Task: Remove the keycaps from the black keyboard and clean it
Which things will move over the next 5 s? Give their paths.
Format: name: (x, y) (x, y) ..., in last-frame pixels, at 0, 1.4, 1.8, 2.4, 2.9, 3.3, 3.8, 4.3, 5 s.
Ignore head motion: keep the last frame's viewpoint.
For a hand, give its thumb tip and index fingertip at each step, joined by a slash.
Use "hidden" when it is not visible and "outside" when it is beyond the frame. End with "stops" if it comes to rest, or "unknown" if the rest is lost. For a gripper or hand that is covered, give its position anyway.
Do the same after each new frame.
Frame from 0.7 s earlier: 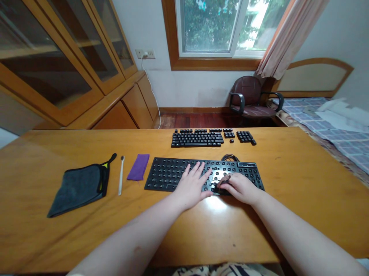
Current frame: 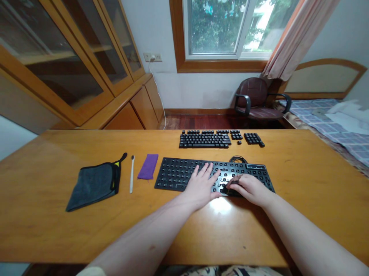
wire keycap puller: (233, 182) (236, 178) (237, 180) (239, 183) (242, 187) (241, 187) (238, 188) (249, 149) hidden
black keycap: (225, 191) (213, 184) (215, 186) (214, 186) (216, 183) (217, 187) (222, 184) (237, 145) (232, 146)
right hand: (230, 186)/(228, 189) (230, 180)/(225, 180) (230, 184)/(225, 184) (229, 186)/(225, 185) (230, 190)/(226, 187) (233, 190)/(226, 190) (225, 190)/(222, 181) (239, 151)/(238, 146) (235, 149)/(235, 145)

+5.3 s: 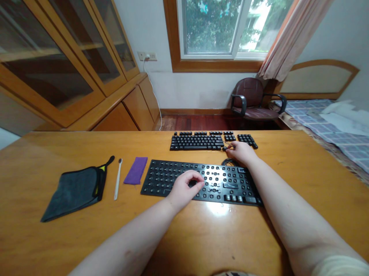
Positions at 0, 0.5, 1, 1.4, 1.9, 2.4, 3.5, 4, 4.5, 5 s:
wire keycap puller: hidden hidden hidden hidden hidden (256, 148) (235, 201) (261, 193) (249, 183) (248, 189)
black keycap: (227, 198) (227, 198) (227, 198) (227, 198) (227, 198) (227, 198) hidden hidden (222, 189) (222, 191)
left hand: (202, 183)/(202, 183) (202, 183)/(202, 183) (202, 183)/(202, 183) (202, 183)/(202, 183) (202, 183)/(202, 183) (211, 199)/(215, 194) (237, 225)/(234, 203) (238, 226)/(239, 200) (229, 198)/(227, 184) (230, 197)/(231, 188)
right hand: (228, 150)/(229, 150) (227, 150)/(228, 151) (227, 151)/(228, 151) (227, 150)/(228, 150) (226, 150)/(228, 150) (255, 142)/(242, 150) (229, 202)/(224, 201) (238, 194)/(232, 193) (233, 186)/(232, 186) (231, 192)/(229, 191)

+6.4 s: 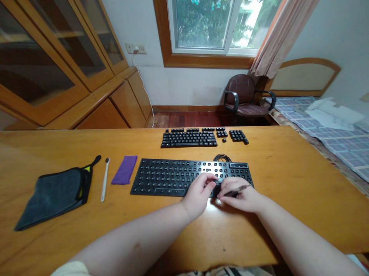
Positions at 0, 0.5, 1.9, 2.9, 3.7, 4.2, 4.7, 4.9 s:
wire keycap puller: (235, 191) (234, 183) hidden hidden hidden hidden hidden hidden
black keycap: (217, 188) (220, 181) (221, 144) stops
left hand: (213, 183)/(217, 181) (214, 184)/(217, 178) (213, 182)/(212, 175) stops
right hand: (222, 199)/(220, 200) (224, 183)/(222, 178) (222, 146)/(222, 143) (223, 145)/(223, 141) (227, 140)/(227, 139) (225, 142)/(224, 140) (223, 144)/(222, 141) (223, 145)/(222, 141)

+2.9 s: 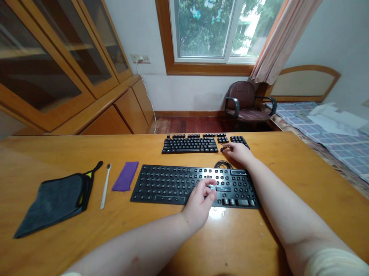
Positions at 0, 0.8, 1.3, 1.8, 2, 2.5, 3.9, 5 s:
wire keycap puller: hidden hidden hidden hidden hidden hidden (234, 191) (266, 210)
left hand: (214, 193)/(215, 184) (214, 193)/(215, 184) (214, 193)/(215, 184) (214, 193)/(215, 185) (214, 193)/(215, 184) (215, 193)/(215, 185) (232, 233)/(235, 205) (230, 234)/(234, 207)
right hand: (224, 151)/(224, 147) (228, 146)/(228, 145) (226, 148)/(226, 147) (224, 150)/(224, 147) (224, 151)/(224, 147) (224, 151)/(224, 147) (224, 197)/(229, 199) (244, 207)/(235, 201)

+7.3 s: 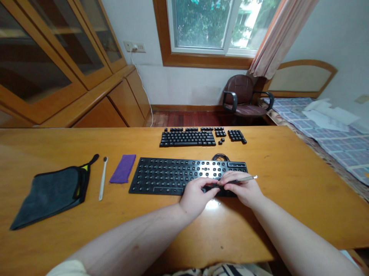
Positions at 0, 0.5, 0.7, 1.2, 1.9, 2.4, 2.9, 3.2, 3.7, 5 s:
wire keycap puller: (236, 181) (232, 181) (235, 181) (237, 189) (232, 183) hidden hidden hidden hidden hidden
black keycap: (208, 187) (207, 187) (209, 184) (213, 184) (219, 177) (227, 143) stops
left hand: (218, 190)/(219, 182) (216, 188)/(219, 182) (216, 186)/(217, 179) (213, 180)/(208, 176) (216, 184)/(210, 174) (216, 184)/(212, 177) stops
right hand: (224, 187)/(221, 184) (221, 186)/(218, 185) (221, 185)/(218, 183) (224, 196)/(220, 194) (223, 179)/(220, 173) (226, 147)/(227, 144) (226, 147)/(227, 143) (225, 145)/(226, 143) stops

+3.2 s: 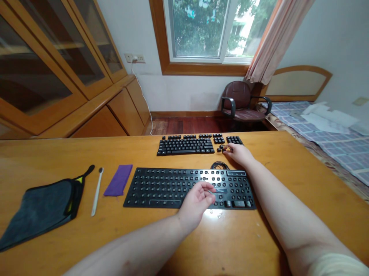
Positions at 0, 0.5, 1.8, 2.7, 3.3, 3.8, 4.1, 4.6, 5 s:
wire keycap puller: hidden hidden hidden hidden hidden (249, 142) (241, 190) (233, 194) (237, 203)
left hand: (216, 197)/(212, 190) (217, 198)/(212, 190) (217, 198)/(212, 190) (218, 199)/(213, 191) (218, 200)/(213, 191) (219, 207)/(220, 200) (227, 236)/(233, 210) (227, 236)/(232, 212) (226, 237)/(225, 210)
right hand: (225, 152)/(225, 150) (223, 151)/(223, 149) (226, 150)/(225, 150) (222, 152)/(222, 146) (220, 153)/(218, 150) (244, 139)/(237, 141) (240, 184)/(233, 190) (227, 204)/(226, 206) (230, 212)/(227, 209)

